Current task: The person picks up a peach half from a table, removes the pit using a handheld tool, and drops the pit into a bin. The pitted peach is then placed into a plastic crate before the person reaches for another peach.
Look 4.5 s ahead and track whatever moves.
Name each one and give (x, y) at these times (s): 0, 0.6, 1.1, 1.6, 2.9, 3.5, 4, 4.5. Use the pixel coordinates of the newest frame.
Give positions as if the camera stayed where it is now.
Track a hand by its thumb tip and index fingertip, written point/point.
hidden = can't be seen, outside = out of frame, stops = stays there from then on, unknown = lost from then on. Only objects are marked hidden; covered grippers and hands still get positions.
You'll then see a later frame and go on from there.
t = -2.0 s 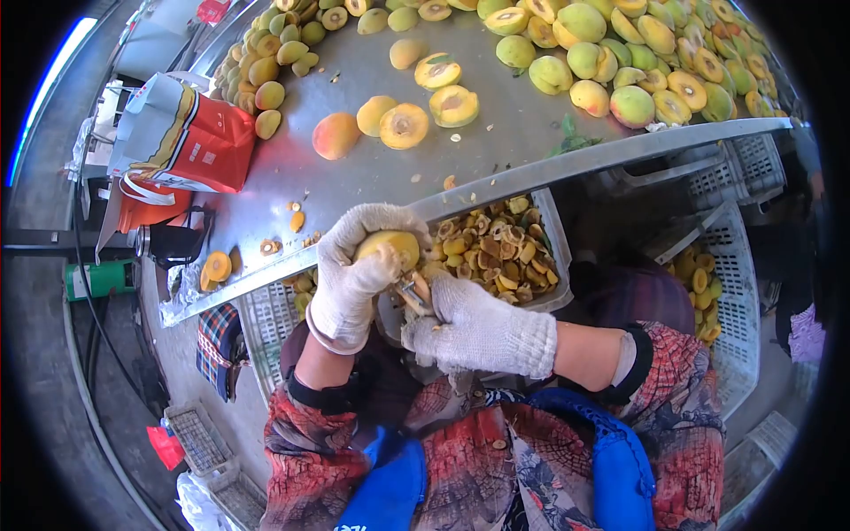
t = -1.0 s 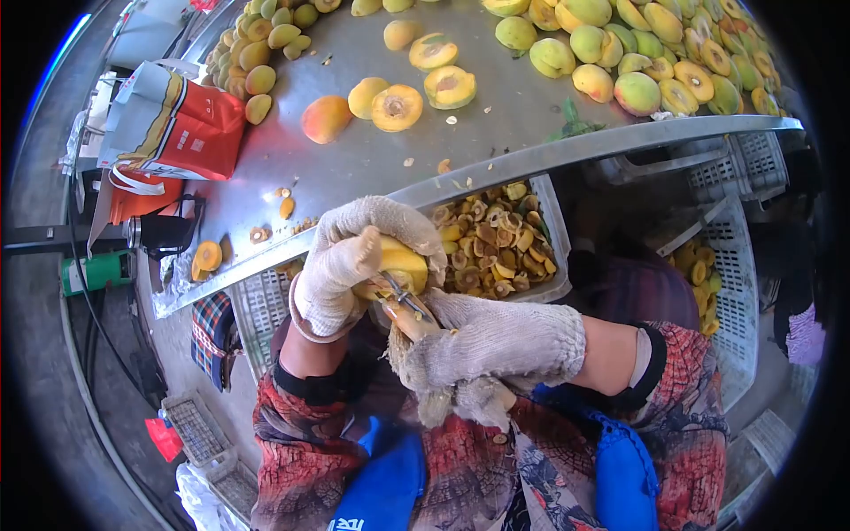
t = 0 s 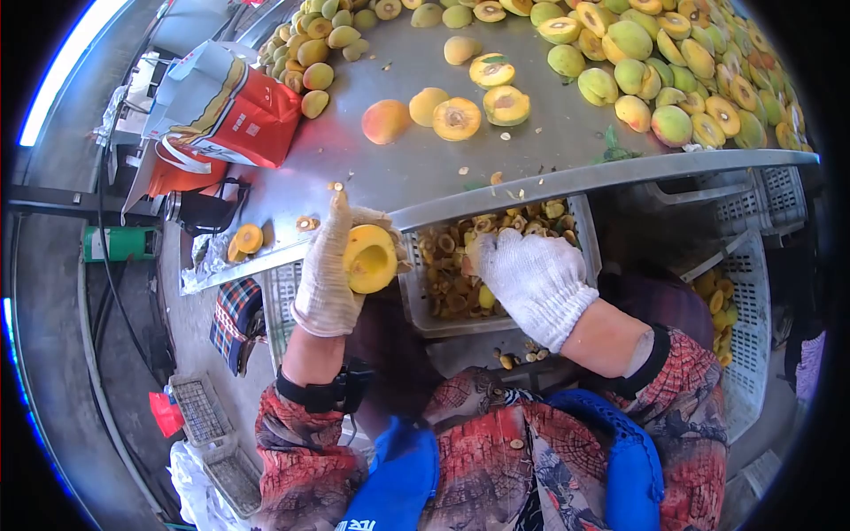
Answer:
yellow-green peach half: (369, 259) (438, 263) (439, 265) (421, 266) hidden hidden hidden hidden
large red-blushed peach half: (385, 121) (385, 121) (385, 121) (385, 121) (414, 209) (440, 253) (436, 210) (449, 240)
wooden-handled pitting tool: (470, 260) (455, 274) (454, 284) (449, 274) (461, 234) (466, 268) (464, 243) (462, 280)
peach pit: hidden hidden hidden hidden (416, 210) (451, 251) (455, 211) hidden
left hand: (331, 201)/(383, 225) (422, 213)/(455, 236) (414, 215)/(456, 235) (394, 212)/(436, 233) (364, 176)/(422, 174) (400, 219)/(448, 207) (383, 233)/(420, 158) (418, 208)/(460, 204)
right hand: (494, 264)/(503, 254) (469, 284)/(474, 275) (460, 297)/(469, 283) (481, 270)/(485, 265) (468, 264)/(468, 236) (482, 291)/(483, 258) (457, 276)/(463, 243) (463, 312)/(472, 278)

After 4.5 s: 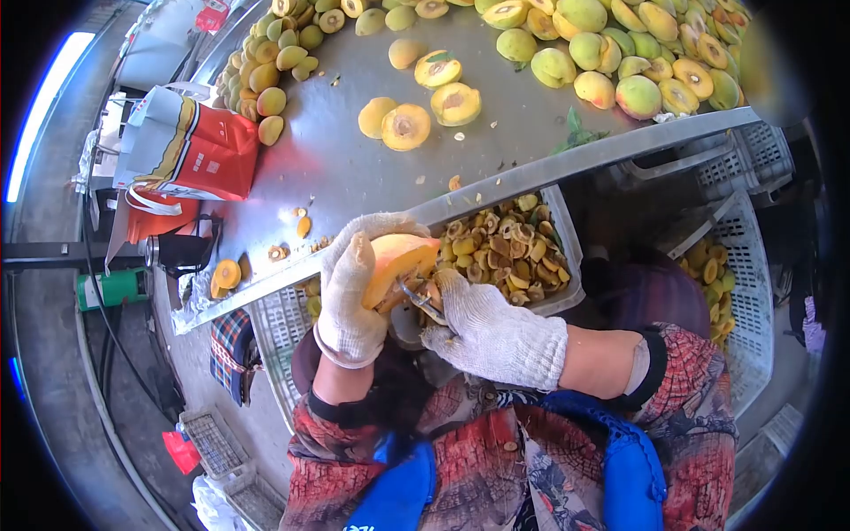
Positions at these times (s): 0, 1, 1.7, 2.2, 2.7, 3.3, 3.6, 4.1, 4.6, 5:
large red-blushed peach half: (397, 265) (420, 261) (417, 254) (417, 252) (418, 259) (406, 257) (407, 255) (354, 256) (302, 178) (331, 45)
wooden-handled pitting tool: (425, 299) (430, 312) (434, 305) (435, 305) (433, 307) (432, 307) (433, 287) (448, 248) (444, 247) hidden
peach pit: hidden hidden hidden hidden (421, 277) (415, 278) (418, 266) (424, 257) hidden hidden
left hand: (354, 241)/(407, 224) (433, 217)/(454, 246) (412, 205)/(446, 233) (386, 197)/(435, 224) (395, 193)/(439, 235) (346, 200)/(432, 220) (352, 204)/(420, 217) (324, 227)/(339, 212) (221, 182)/(303, 131) (241, 80)/(332, 30)
right hand: (429, 332)/(437, 294) (426, 370)/(420, 362) (425, 343)/(439, 326) (428, 339)/(436, 318) (433, 337)/(439, 316) (426, 353)/(431, 343) (458, 298)/(456, 276) (477, 261)/(471, 238) (466, 274)/(466, 249) (473, 265)/(476, 256)

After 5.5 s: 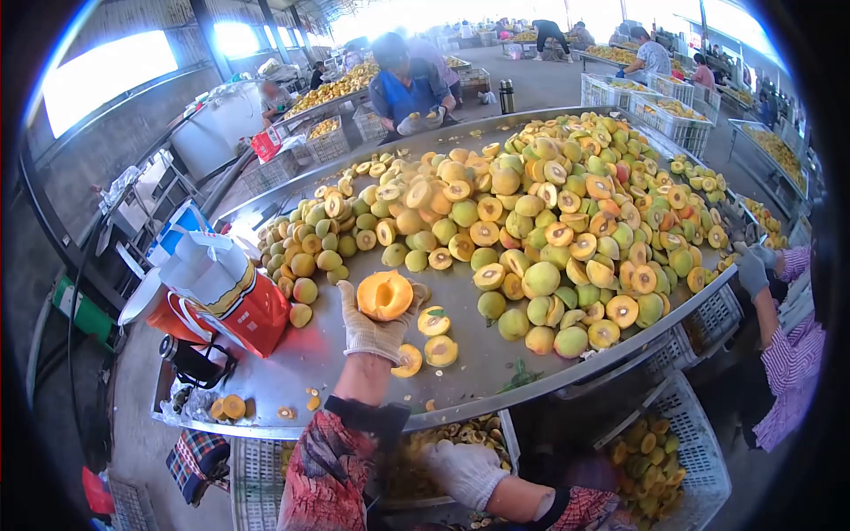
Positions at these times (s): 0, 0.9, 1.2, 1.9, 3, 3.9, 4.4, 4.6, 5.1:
large red-blushed peach half: (384, 296) (391, 297) (392, 294) (395, 299) (429, 309) (519, 360) (517, 363) stops
left hand: (335, 285)/(385, 275) (344, 287)/(393, 277) (341, 287)/(391, 278) (343, 289)/(397, 283) (447, 309)/(429, 282) (527, 344)/(522, 322) unknown
right hand: (431, 465)/(424, 459) (429, 472)/(430, 468) (429, 469)/(432, 466) (430, 470)/(430, 468) (433, 478)/(429, 474) (421, 482)/(419, 477) unknown

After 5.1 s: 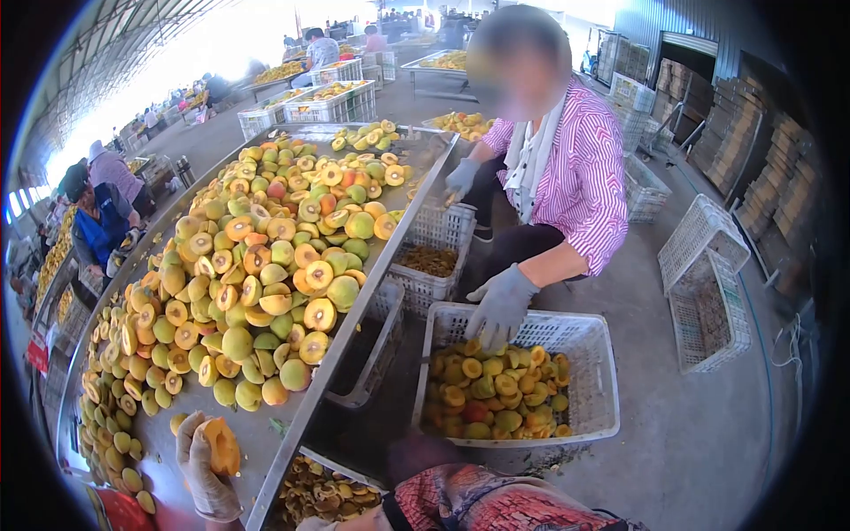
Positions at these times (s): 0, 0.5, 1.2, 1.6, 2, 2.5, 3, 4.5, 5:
large red-blushed peach half: (220, 447) (200, 430) (212, 428) (202, 436) (226, 452) (268, 476) (240, 503) hidden hidden
yellow-orange peach half: (206, 483) (206, 483) (206, 483) (206, 483) (206, 483) (206, 483) (206, 483) (217, 514) (231, 530)
left hand: (196, 437)/(201, 418) (150, 429)/(191, 409) (156, 428)/(200, 405) (150, 423)/(186, 406) (217, 439)/(209, 412) (290, 480)/(243, 430) (262, 506)/(208, 460) (216, 510)/(205, 495) outside/(212, 513)
right hand: outside outside outside outside outside outside outside (243, 524)/(234, 506) outside/(245, 523)

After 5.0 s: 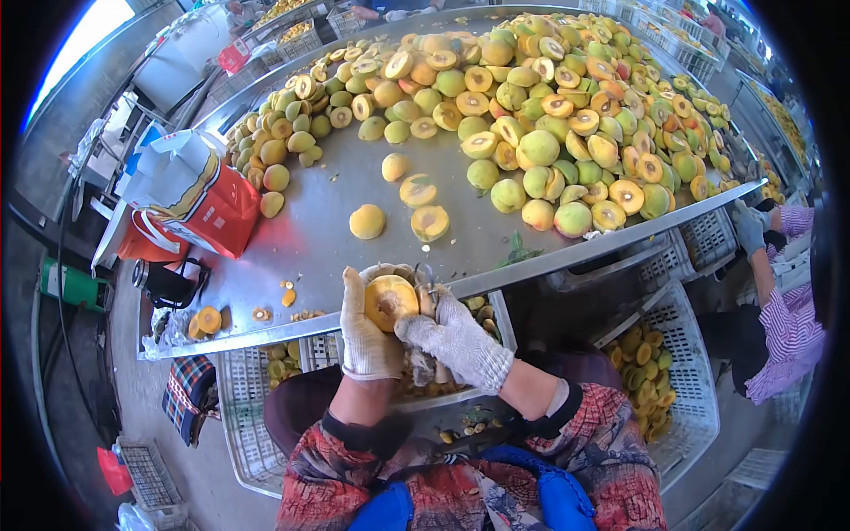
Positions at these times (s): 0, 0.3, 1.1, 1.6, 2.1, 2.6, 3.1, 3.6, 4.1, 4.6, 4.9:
yellow-orange peach half: (390, 301) (379, 306) (378, 336) (376, 350) (382, 352) (386, 352) (385, 351) hidden hidden hidden (378, 360)
wooden-handled pitting tool: (425, 293) (404, 317) (396, 341) (390, 368) (385, 376) (388, 380) (388, 376) (388, 368) (388, 377) (394, 382) (390, 390)
left hand: (338, 272)/(385, 268) (335, 281)/(368, 272) (349, 307)/(380, 305) (360, 330)/(381, 325) (383, 329)/(392, 339) (388, 332)/(395, 337) (390, 334)/(396, 333) (385, 322)/(392, 325) (397, 339)/(403, 338) (408, 344)/(413, 342) (372, 331)/(399, 335)
right hand: (402, 318)/(408, 304) (409, 344)/(413, 315) (402, 367)/(402, 336) (390, 389)/(390, 366) (385, 398)/(389, 378) (380, 409)/(382, 393) (386, 397)/(389, 369) (385, 387)/(387, 358) (382, 409)/(381, 392) (394, 416)/(387, 415) (385, 425)/(384, 409)

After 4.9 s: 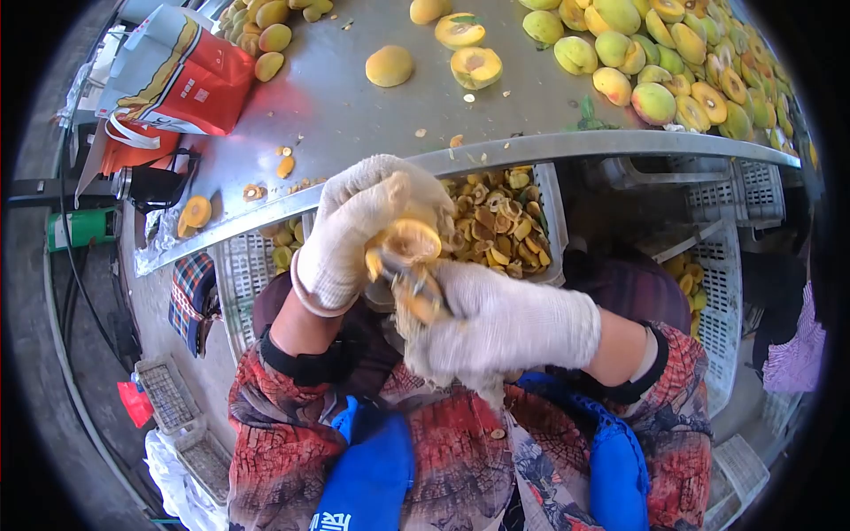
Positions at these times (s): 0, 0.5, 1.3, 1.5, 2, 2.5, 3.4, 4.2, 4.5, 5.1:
yellow-orange peach half: (401, 244) (388, 196) hidden hidden hidden hidden hidden hidden hidden hidden
yellow peach half: (389, 65) (389, 65) (389, 65) (389, 65) (375, 43) (403, 157) (405, 203) (421, 187) (421, 198) (420, 198)
wooden-handled pitting tool: (418, 295) (422, 224) (441, 198) (446, 190) (461, 170) (446, 187) (425, 238) (431, 204) (427, 226) (427, 253)
left hand: (396, 192)/(437, 205) (340, 130)/(403, 156) (259, 219)/(239, 201) (354, 88)/(327, 55) (359, 22)/(382, 24) (360, 120)/(405, 103) (403, 200)/(408, 152) (397, 158)/(411, 137) (407, 165)/(418, 147) (435, 194)/(444, 174)
right hand: (410, 356)/(408, 324) (440, 248)/(438, 219) (475, 221)/(475, 206) (469, 233)/(470, 221) (447, 202)/(460, 172) (444, 219)/(452, 184) (434, 270)/(439, 228) (443, 242)/(443, 210) (430, 257)/(437, 230) (420, 293)/(431, 258)

